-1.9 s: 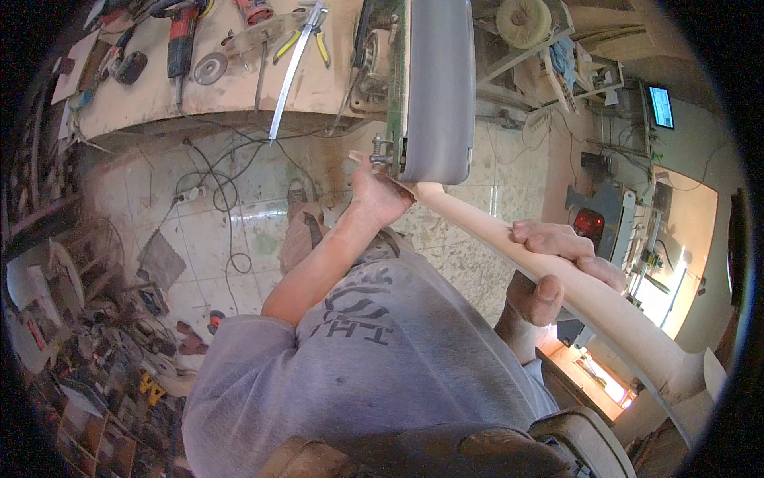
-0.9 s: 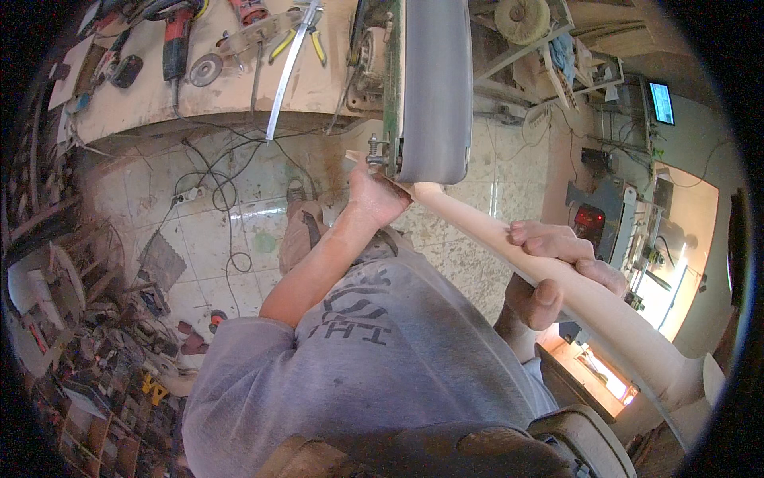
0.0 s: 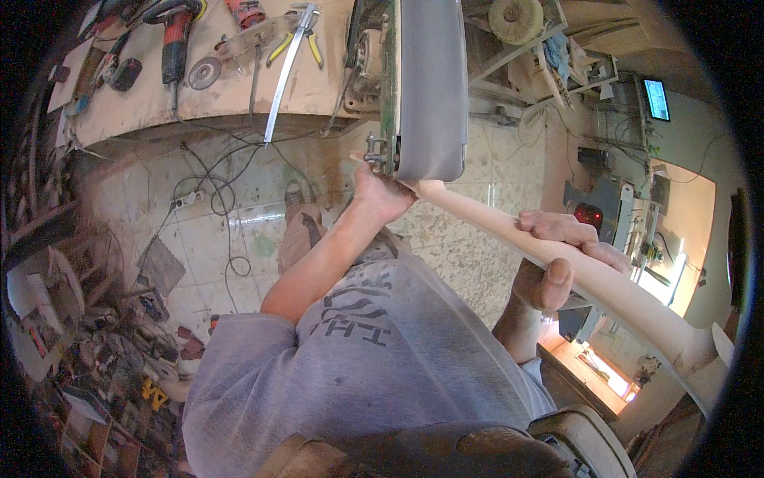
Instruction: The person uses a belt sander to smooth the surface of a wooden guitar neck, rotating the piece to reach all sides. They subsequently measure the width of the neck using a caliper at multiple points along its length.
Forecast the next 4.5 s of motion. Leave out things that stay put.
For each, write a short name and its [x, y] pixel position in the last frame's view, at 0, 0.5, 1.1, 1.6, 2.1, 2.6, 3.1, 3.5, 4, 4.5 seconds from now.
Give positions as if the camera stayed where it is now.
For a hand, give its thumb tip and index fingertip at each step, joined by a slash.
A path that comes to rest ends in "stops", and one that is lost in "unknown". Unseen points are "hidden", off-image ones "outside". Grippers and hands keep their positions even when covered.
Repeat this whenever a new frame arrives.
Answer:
pale wooden guitar neck: [516, 234] [516, 232] [459, 241] [385, 225] [394, 237] [452, 256] [477, 258] [484, 268] [486, 270] [488, 264]
left hand: [378, 152]/[414, 142] [378, 153]/[411, 143] [337, 185]/[361, 186] [251, 219]/[271, 174] [251, 220]/[271, 175] [337, 179]/[367, 179] [360, 146]/[400, 155] [358, 140]/[395, 151] [372, 150]/[394, 151] [373, 151]/[393, 150]
right hand: [562, 261]/[598, 245] [562, 257]/[594, 245] [562, 278]/[563, 249] [511, 257]/[492, 232] [506, 291]/[496, 269] [520, 303]/[521, 279] [541, 312]/[548, 299] [531, 314]/[580, 316] [528, 311]/[583, 303] [530, 297]/[593, 290]

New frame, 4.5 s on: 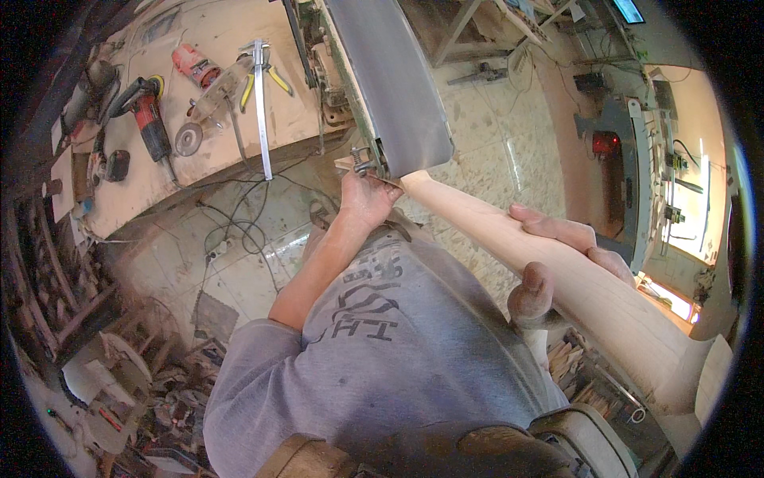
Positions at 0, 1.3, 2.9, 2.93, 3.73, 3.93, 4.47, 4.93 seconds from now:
pale wooden guitar neck: [501, 237] [506, 234] [511, 215] [511, 215] [513, 208] [511, 208] [501, 210] [375, 236]
left hand: [366, 156]/[385, 149] [369, 163]/[388, 153] [372, 154]/[394, 147] [372, 153]/[396, 146] [373, 150]/[396, 145] [373, 151]/[396, 144] [363, 159]/[395, 154] [327, 240]/[348, 231]
right hand: [536, 268]/[606, 243] [536, 262]/[612, 239] [543, 225]/[577, 217] [544, 224]/[571, 215] [537, 210]/[549, 202] [535, 211]/[557, 199] [583, 245]/[608, 223] [464, 256]/[474, 208]

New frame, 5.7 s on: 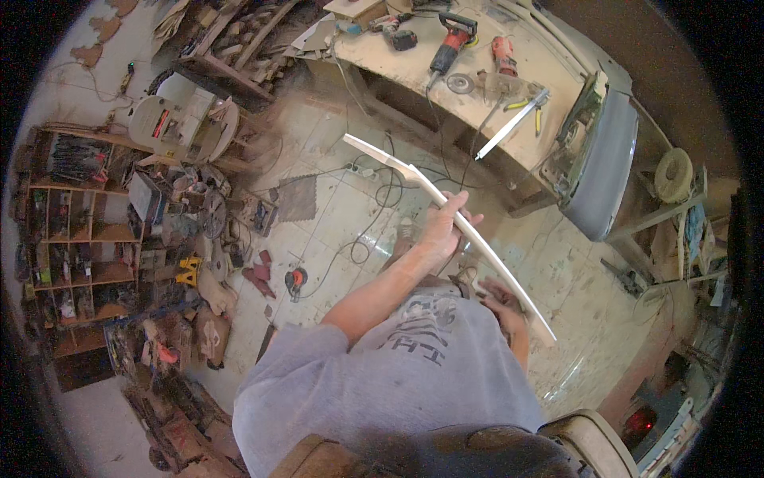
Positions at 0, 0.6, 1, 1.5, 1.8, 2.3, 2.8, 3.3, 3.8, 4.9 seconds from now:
pale wooden guitar neck: [456, 217] [330, 89] [351, 120] [352, 118] [341, 112] [329, 133] [324, 137] [323, 142] [323, 142] [327, 149]
long steel caliper: [513, 122] [513, 122] [513, 122] [531, 109] [542, 79] [438, 68] [402, 107] [406, 121] [413, 125] [433, 145]
left hand: [462, 195]/[453, 202] [351, 84]/[348, 88] [366, 124]/[362, 128] [365, 116]/[351, 112] [361, 109]/[353, 108] [356, 130]/[349, 142] [351, 133]/[346, 143] [352, 134]/[346, 149] [354, 136]/[348, 148] [361, 143]/[350, 155]
right hand: [487, 296]/[487, 283] [485, 212]/[486, 216] [491, 138]/[515, 155] [514, 137]/[522, 145] [507, 127]/[511, 135] [442, 86]/[459, 86] [401, 104]/[421, 86] [401, 116]/[408, 90] [402, 120]/[409, 94] [410, 129]/[422, 116]

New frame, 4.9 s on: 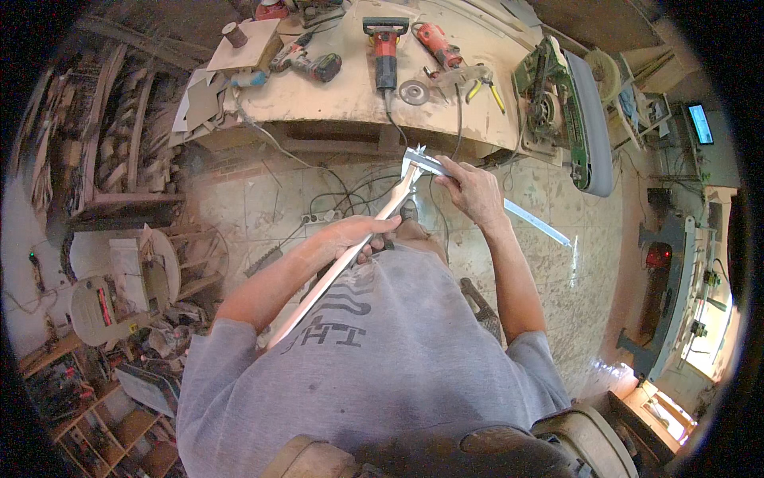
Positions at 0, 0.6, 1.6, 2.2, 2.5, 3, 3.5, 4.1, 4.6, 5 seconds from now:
pale wooden guitar neck: [361, 241] [365, 228] [369, 225] [369, 220] [373, 220] [385, 208] [370, 177] [374, 147] [438, 97] [549, 220]
long steel caliper: [487, 194] [486, 159] [476, 221] [479, 218] [475, 216] [483, 196] [487, 131] [483, 114] [495, 113] [495, 113]
left hand: [399, 219]/[388, 234] [393, 206]/[383, 214] [390, 217]/[377, 209] [392, 215]/[379, 205] [395, 215]/[381, 205] [406, 201]/[391, 194] [390, 156]/[370, 158] [386, 111]/[382, 113] [451, 28]/[453, 35] [534, 169]/[537, 173]
right hand: [440, 179]/[443, 158] [472, 159]/[484, 134] [454, 194]/[463, 173] [451, 191]/[458, 173] [450, 192]/[457, 175] [460, 174]/[466, 160] [491, 100]/[495, 96] [490, 80]/[494, 77] [434, 248]/[424, 233] [560, 286]/[581, 267]

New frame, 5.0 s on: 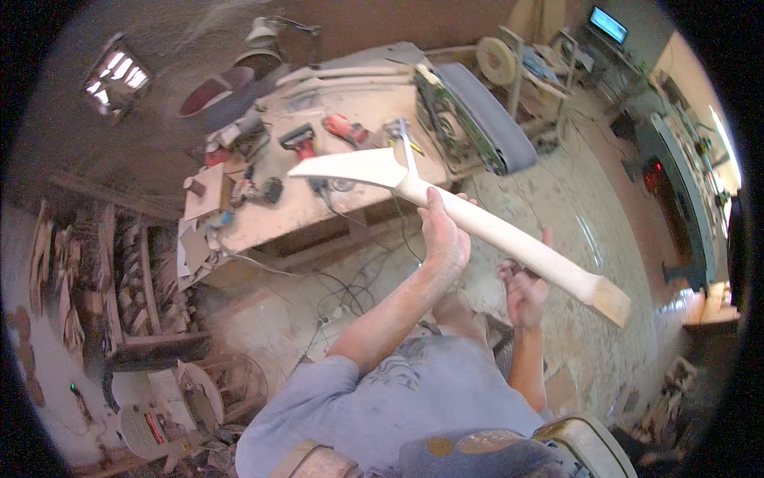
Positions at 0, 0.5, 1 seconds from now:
pale wooden guitar neck: [472, 221] [565, 236] [585, 191]
left hand: [428, 190]/[440, 190] [448, 203]/[470, 204] [467, 173]/[495, 174]
right hand: [513, 270]/[533, 240] [602, 247]/[609, 241] [606, 182]/[614, 183]

